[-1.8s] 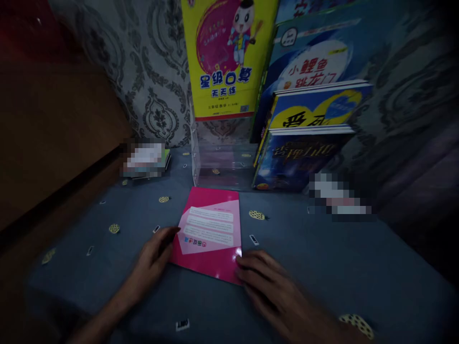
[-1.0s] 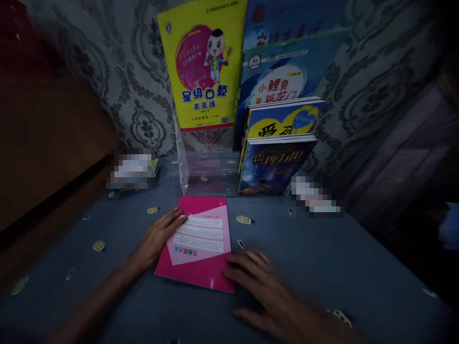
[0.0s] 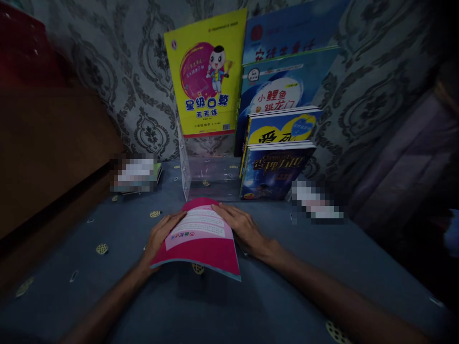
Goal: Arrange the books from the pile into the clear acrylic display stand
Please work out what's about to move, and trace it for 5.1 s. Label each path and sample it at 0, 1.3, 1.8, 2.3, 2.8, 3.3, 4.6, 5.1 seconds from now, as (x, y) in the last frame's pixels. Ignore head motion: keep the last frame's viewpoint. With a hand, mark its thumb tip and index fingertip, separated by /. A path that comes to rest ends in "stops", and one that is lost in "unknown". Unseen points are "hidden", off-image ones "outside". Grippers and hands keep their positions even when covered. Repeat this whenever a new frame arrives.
pink picture puzzle book: (200, 236) (193, 217) (201, 248) (202, 256) (205, 256) (203, 257) (187, 228) (189, 223)
left hand: (181, 235)/(185, 213) (174, 209)/(172, 195) (179, 244)/(187, 218) (174, 253)/(184, 243) (172, 260)/(182, 246) (171, 262)/(182, 250) (185, 255)/(187, 224) (201, 250)/(205, 231)
right hand: (223, 223)/(209, 207) (211, 231)/(207, 231) (230, 226)/(213, 219) (197, 236)/(179, 230) (192, 215)/(185, 207) (206, 246)/(203, 229) (219, 254)/(215, 243) (221, 225)/(217, 220)

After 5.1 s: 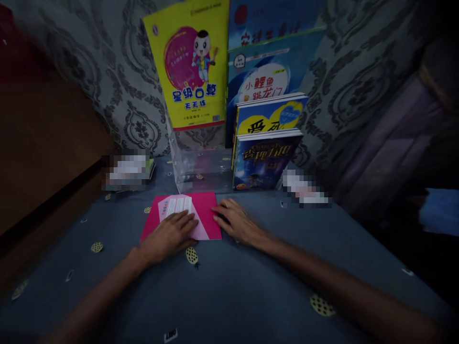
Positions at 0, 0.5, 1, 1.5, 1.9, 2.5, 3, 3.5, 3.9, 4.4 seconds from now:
pink picture puzzle book: (183, 216) (183, 216) (182, 216) (182, 217) (182, 219) (179, 246) (185, 240) (184, 237) (182, 243) (181, 244)
left hand: (195, 241)/(198, 223) (199, 240)/(201, 222) (197, 238)/(200, 226) (195, 239)/(198, 228) (166, 209)/(171, 203) (153, 241)/(147, 240) (161, 245)/(163, 240) (163, 248)/(160, 243) (160, 248)/(161, 241) (144, 254)/(161, 245)
right hand: (214, 216)/(210, 211) (217, 219)/(208, 213) (220, 238)/(209, 231) (218, 235)/(208, 233) (217, 236)/(207, 233) (223, 232)/(215, 230) (210, 206)/(204, 207) (218, 251)/(201, 244) (214, 305)/(203, 291) (208, 298)/(198, 265)

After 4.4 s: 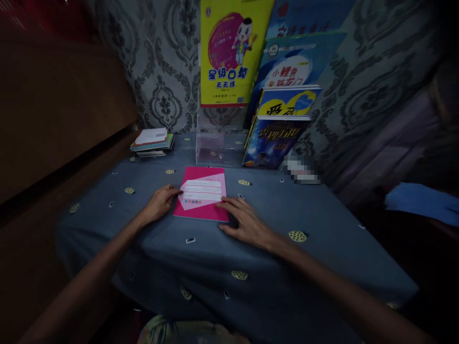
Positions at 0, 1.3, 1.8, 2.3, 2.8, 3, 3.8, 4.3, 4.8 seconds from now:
pink picture puzzle book: (202, 192) (210, 193) (211, 195) (213, 194) (214, 193) (214, 192) (212, 185) (219, 167) (222, 160)
left hand: (174, 195)/(185, 193) (181, 201)/(190, 194) (182, 209)/(191, 199) (187, 197)/(203, 195) (184, 195)/(203, 191) (189, 192)/(207, 193) (197, 176)/(206, 169) (206, 156)/(206, 156) (208, 142)/(202, 137)
right hand: (220, 226)/(214, 206) (223, 224)/(220, 206) (224, 227)/(220, 207) (225, 227)/(222, 208) (229, 226)/(223, 206) (231, 225)/(224, 204) (231, 217)/(223, 191) (234, 176)/(229, 157) (237, 156)/(230, 156)

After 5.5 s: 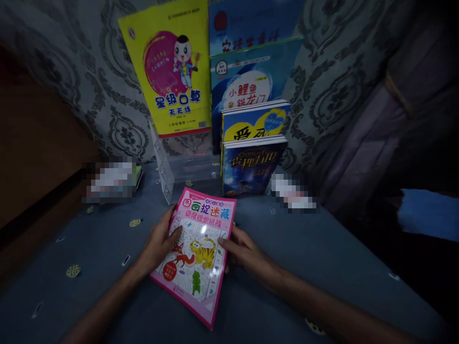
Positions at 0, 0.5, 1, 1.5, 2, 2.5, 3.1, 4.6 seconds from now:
pink picture puzzle book: (196, 252) (202, 261) (206, 256) (208, 258) (200, 259) (203, 264) (200, 254) (201, 267)
left hand: (180, 227)/(176, 206) (222, 264)/(217, 250) (219, 259)/(217, 272) (215, 257)/(219, 269) (187, 228)/(187, 216) (187, 227)/(198, 220) (234, 273)/(228, 256) (189, 236)/(187, 229)
right hand: (215, 238)/(212, 233) (223, 235)/(211, 233) (223, 242)/(212, 226) (224, 242)/(215, 233) (224, 246)/(217, 232) (240, 217)/(239, 214) (254, 226)/(248, 235) (245, 238)/(237, 238)

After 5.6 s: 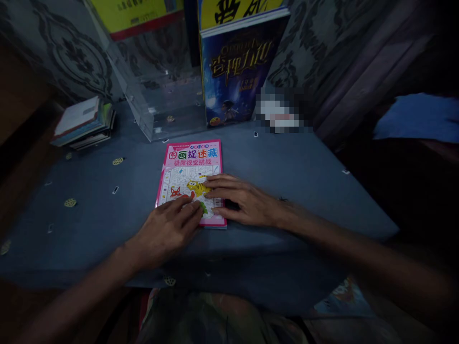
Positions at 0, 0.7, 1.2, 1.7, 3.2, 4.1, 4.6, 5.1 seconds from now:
pink picture puzzle book: (192, 183) (192, 187) (183, 166) (185, 169) (186, 171) (191, 178) stops
left hand: (198, 223)/(205, 211) (168, 169)/(167, 151) (150, 139)/(159, 128) (154, 173)/(165, 172) (204, 205)/(207, 198) (174, 155)/(174, 144) (179, 155)/(180, 139) (181, 154)/(178, 141)
right hand: (213, 209)/(201, 199) (212, 194)/(207, 171) (210, 149)/(206, 146) (216, 168)/(199, 166) (211, 194)/(202, 178) (203, 152)/(200, 135) (185, 154)/(181, 140) (195, 153)/(194, 136)

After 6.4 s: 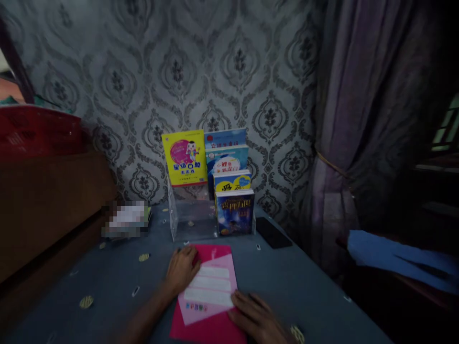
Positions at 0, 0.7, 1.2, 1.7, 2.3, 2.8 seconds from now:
pink picture puzzle book: (208, 289) (209, 307) (209, 280) (208, 256) (207, 236) (208, 238)
left hand: (197, 260)/(200, 251) outside/(200, 329) unknown

